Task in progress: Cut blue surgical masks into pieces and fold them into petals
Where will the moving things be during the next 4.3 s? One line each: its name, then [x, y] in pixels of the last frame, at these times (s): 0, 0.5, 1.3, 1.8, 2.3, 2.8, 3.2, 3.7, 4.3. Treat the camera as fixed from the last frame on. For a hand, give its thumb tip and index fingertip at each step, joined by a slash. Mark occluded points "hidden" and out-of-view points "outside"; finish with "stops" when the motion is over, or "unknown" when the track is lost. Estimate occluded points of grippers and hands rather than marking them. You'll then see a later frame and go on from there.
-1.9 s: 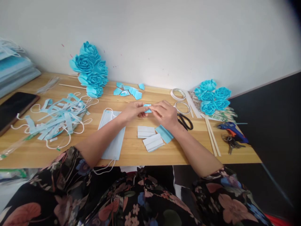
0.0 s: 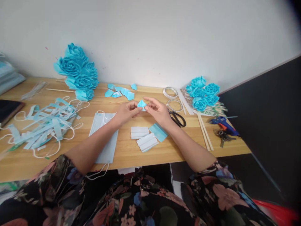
left hand: [144, 108]/[140, 110] [143, 108]/[138, 110] [142, 106]/[138, 111] [142, 107]/[139, 114] [144, 108]/[140, 116] [144, 108]/[140, 115] [143, 108]/[140, 115] [143, 107]/[139, 114] [144, 107]/[140, 111]
right hand: [145, 107]/[143, 98] [169, 100]/[167, 100] [168, 102]/[166, 103] [151, 103]/[149, 105] [150, 105]/[147, 106] [149, 106]/[145, 108] [148, 108]/[144, 109] [148, 107]/[144, 103] [147, 106]/[144, 100]

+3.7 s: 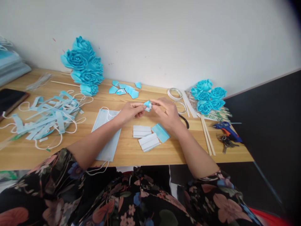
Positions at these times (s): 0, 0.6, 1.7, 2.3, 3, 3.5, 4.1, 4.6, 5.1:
right hand: [152, 107]/[149, 102] [152, 106]/[148, 99] [151, 107]/[151, 109] [150, 108]/[152, 112] stops

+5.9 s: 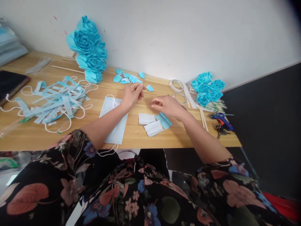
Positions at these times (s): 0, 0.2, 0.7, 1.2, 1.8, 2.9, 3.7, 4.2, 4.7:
folded blue mask petal: [150, 88] [150, 88] [150, 88] [149, 87] [153, 87] [142, 81] stops
white-backed pleated mask piece: [147, 119] [147, 118] [147, 103] [152, 104] [150, 100] [151, 99] [151, 106] [147, 87] [146, 90]
left hand: [144, 83]/[145, 90] [146, 84]/[145, 91] [154, 90]/[154, 94] [152, 102]/[155, 102] [153, 99]/[153, 100] [151, 98]/[152, 101] [152, 104]/[153, 106] [150, 86]/[148, 88] [146, 89]/[145, 84]
right hand: [153, 105]/[150, 104] [149, 117]/[151, 115] [151, 101]/[152, 99] [151, 89]/[151, 85] [152, 86]/[152, 83] [153, 75]/[151, 73] [133, 74]/[132, 78] [149, 68]/[143, 78] [152, 92]/[149, 84]

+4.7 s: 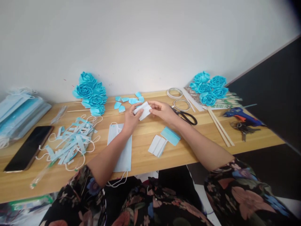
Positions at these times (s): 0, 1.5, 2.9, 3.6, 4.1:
white-backed pleated mask piece: [142, 111] [148, 116] [151, 112] [148, 114] [144, 112]
left hand: [143, 109]/[142, 104] [150, 113]/[146, 116] [151, 112]/[148, 118] [147, 110]/[144, 114] [143, 107]/[141, 110]
right hand: [149, 111]/[145, 104] [149, 109]/[150, 112] [152, 107]/[150, 108] [148, 114]/[145, 104] [146, 117]/[143, 109]

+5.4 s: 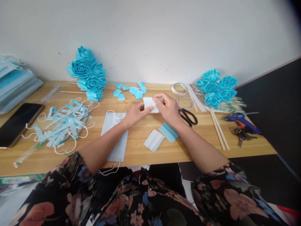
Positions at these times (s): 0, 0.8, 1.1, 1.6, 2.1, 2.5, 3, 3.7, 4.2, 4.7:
white-backed pleated mask piece: [151, 105] [143, 100] [143, 100] [145, 102] [146, 103] [145, 103] [148, 104] [149, 101] [149, 101] [146, 98]
left hand: [154, 107]/[150, 110] [146, 98]/[145, 100] [147, 99]/[146, 102] [149, 99]/[147, 103] [147, 97]/[149, 104] [150, 106]/[148, 100] [148, 104]/[148, 96] [149, 101]/[144, 109] [147, 99]/[145, 105] [143, 96]/[143, 100]
right hand: [154, 99]/[153, 101] [154, 103]/[150, 98] [152, 104]/[149, 102] [151, 103]/[151, 105] [151, 103]/[152, 105] [151, 102]/[152, 105] [150, 106]/[148, 94] [148, 108]/[146, 98] [149, 108]/[146, 100] [149, 109]/[145, 92]

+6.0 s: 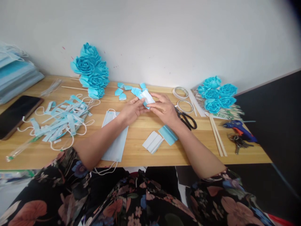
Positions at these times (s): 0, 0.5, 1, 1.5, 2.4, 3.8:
white-backed pleated mask piece: [147, 98] [147, 99] [147, 100] [149, 99] [153, 101] [152, 107]
left hand: [147, 98]/[147, 99] [151, 103]/[150, 102] [153, 104]/[151, 101] [150, 104]/[148, 97] [153, 103]/[148, 109] [152, 104]/[149, 109]
right hand: [150, 107]/[146, 107] [150, 106]/[150, 106] [152, 104]/[154, 103] [151, 105]/[152, 94] [151, 105]/[150, 99] [153, 103]/[152, 102]

